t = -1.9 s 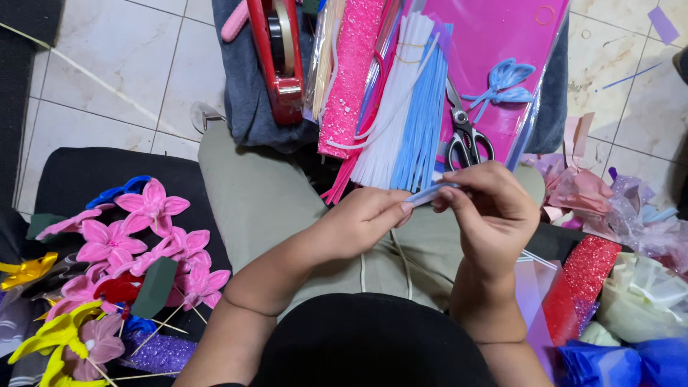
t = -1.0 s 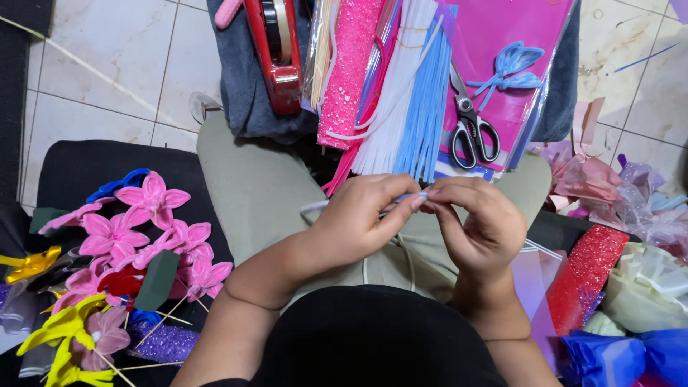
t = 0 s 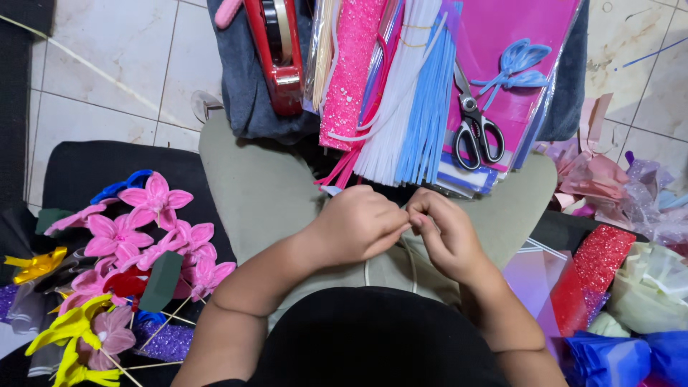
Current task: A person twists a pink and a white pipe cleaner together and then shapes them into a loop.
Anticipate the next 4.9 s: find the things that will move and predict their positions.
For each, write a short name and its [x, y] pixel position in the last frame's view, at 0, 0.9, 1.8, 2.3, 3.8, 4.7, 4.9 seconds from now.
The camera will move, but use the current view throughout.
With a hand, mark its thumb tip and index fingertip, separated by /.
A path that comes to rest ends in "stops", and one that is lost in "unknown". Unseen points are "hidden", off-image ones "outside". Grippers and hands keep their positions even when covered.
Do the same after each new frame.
light blue and white pipe cleaner pair: [333, 191] [404, 197] [403, 184] [401, 170] [405, 173] [469, 87] [471, 87]
left hand: [404, 227]/[397, 226] [409, 199]/[401, 201] [398, 183]/[386, 195] [402, 173]/[397, 181] [412, 173]/[398, 181] [486, 93]/[497, 85] [475, 91]/[487, 86]
right hand: [415, 210]/[415, 224] [418, 187]/[413, 199] [410, 173]/[406, 182] [409, 164]/[408, 162] [420, 171]/[412, 165] [464, 103]/[473, 96] [456, 105]/[465, 96]

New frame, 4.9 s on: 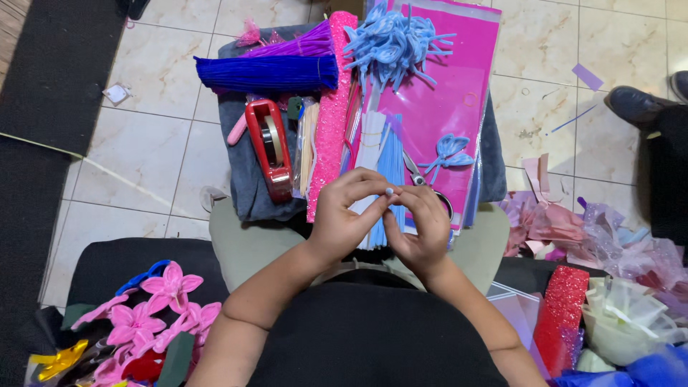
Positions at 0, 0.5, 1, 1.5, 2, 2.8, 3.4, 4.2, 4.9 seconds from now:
light blue and white pipe cleaner pair: [389, 192] [383, 183] [399, 185] [386, 194] [371, 191] [381, 195] [373, 191] [385, 190] [368, 200]
left hand: [392, 194]/[396, 192] [391, 185]/[395, 183] [392, 184]/[390, 179] [382, 177]/[381, 176] [378, 172]/[379, 166] [378, 183]/[377, 181] [364, 176]/[366, 178] [380, 186]/[380, 183] [366, 181]/[366, 187]
right hand: [384, 203]/[387, 197] [393, 192]/[392, 193] [402, 182]/[391, 186] [402, 180]/[392, 213] [371, 199]/[390, 178] [391, 174]/[375, 196] [376, 203]/[375, 198] [401, 179]/[388, 193] [385, 193]/[365, 200]

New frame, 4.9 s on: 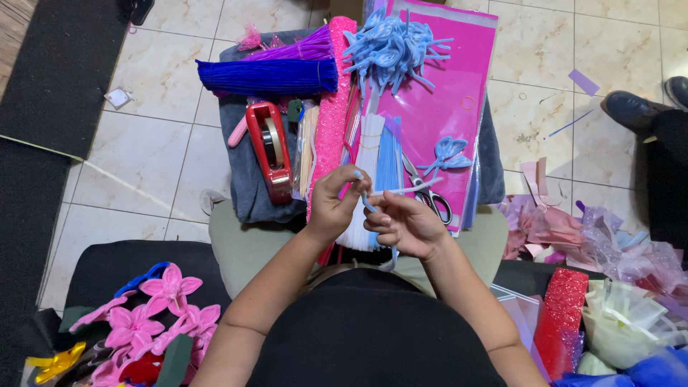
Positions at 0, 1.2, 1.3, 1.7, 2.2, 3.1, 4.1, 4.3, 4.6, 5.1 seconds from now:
light blue and white pipe cleaner pair: [369, 200] [379, 190] [377, 184] [376, 195] [369, 181] [371, 192] [366, 202] [377, 202] [372, 200] [373, 196]
left hand: [367, 180]/[367, 186] [362, 166]/[365, 173] [361, 168]/[364, 173] [377, 186]/[376, 184] [363, 170]/[365, 171] [384, 189]/[384, 187] [364, 200]/[366, 197] [376, 205]/[375, 201] [373, 197]/[370, 196] [371, 193]/[369, 192]
right hand: [386, 193]/[366, 200] [378, 195]/[378, 188] [391, 184]/[381, 185] [378, 185]/[376, 194] [367, 196]/[376, 182] [380, 190]/[373, 186] [383, 202]/[371, 202] [383, 193]/[380, 202] [377, 205]/[373, 207] [386, 191]/[376, 196]

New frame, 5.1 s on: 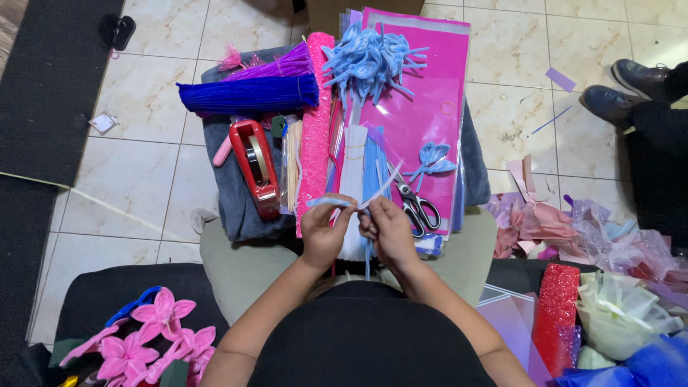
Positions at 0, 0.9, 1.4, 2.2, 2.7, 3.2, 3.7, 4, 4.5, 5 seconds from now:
light blue and white pipe cleaner pair: [358, 207] [354, 202] [342, 199] [341, 197] [339, 200] [334, 189] [338, 199] [338, 193] [337, 190] [323, 203]
left hand: [356, 205]/[353, 204] [353, 201]/[353, 201] [345, 197]/[344, 199] [350, 201]/[347, 201] [354, 202]/[350, 201] [346, 198]/[346, 197] [358, 207]/[351, 204] [350, 203]/[348, 204] [346, 195]/[350, 198] [356, 209]/[352, 210]
right hand: [371, 201]/[362, 207] [370, 198]/[365, 204] [359, 214]/[361, 194] [359, 207]/[360, 196] [366, 199]/[362, 206] [353, 215]/[354, 199] [364, 196]/[360, 208] [355, 215]/[353, 220] [355, 209]/[356, 204] [356, 213]/[355, 220]

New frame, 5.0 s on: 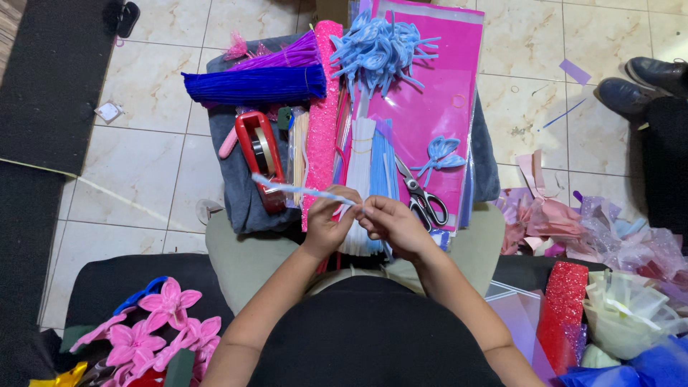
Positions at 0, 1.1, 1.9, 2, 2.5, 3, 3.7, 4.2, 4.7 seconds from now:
light blue and white pipe cleaner pair: [331, 197] [331, 198] [328, 199] [323, 199] [346, 232] [328, 191] [326, 175] [327, 179] [308, 178]
left hand: [364, 204]/[360, 205] [362, 201]/[363, 201] [359, 197]/[364, 195] [363, 202]/[364, 198] [370, 211]/[375, 209] [360, 203]/[363, 201] [352, 197]/[356, 202] [367, 215]/[372, 207] [354, 210]/[357, 211]
right hand: [364, 207]/[363, 214] [367, 207]/[364, 223] [376, 195]/[370, 207] [373, 194]/[365, 211] [369, 215]/[362, 223] [364, 219]/[363, 210] [359, 221]/[361, 206] [371, 202]/[367, 225] [365, 224]/[362, 214]

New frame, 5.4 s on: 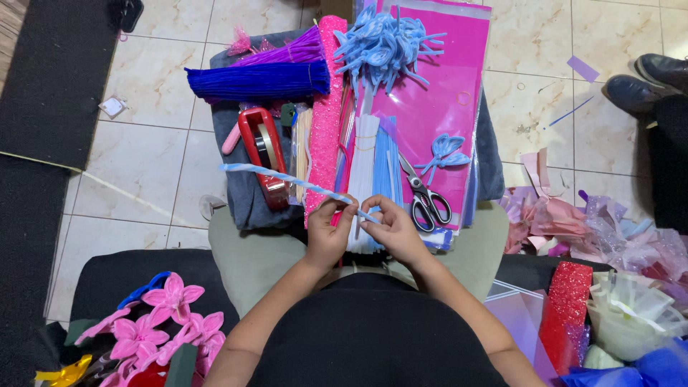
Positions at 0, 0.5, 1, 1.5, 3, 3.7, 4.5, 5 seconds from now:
light blue and white pipe cleaner pair: [305, 185] [300, 210] [307, 175] [300, 181] [289, 177] [296, 168] [287, 182] [285, 169]
right hand: [363, 226]/[363, 211] [374, 203]/[362, 222] [366, 212]/[362, 223] [357, 219]/[360, 208] [365, 216]/[360, 215] [360, 227]/[359, 224] [378, 213]/[369, 211] [363, 227]/[367, 210]

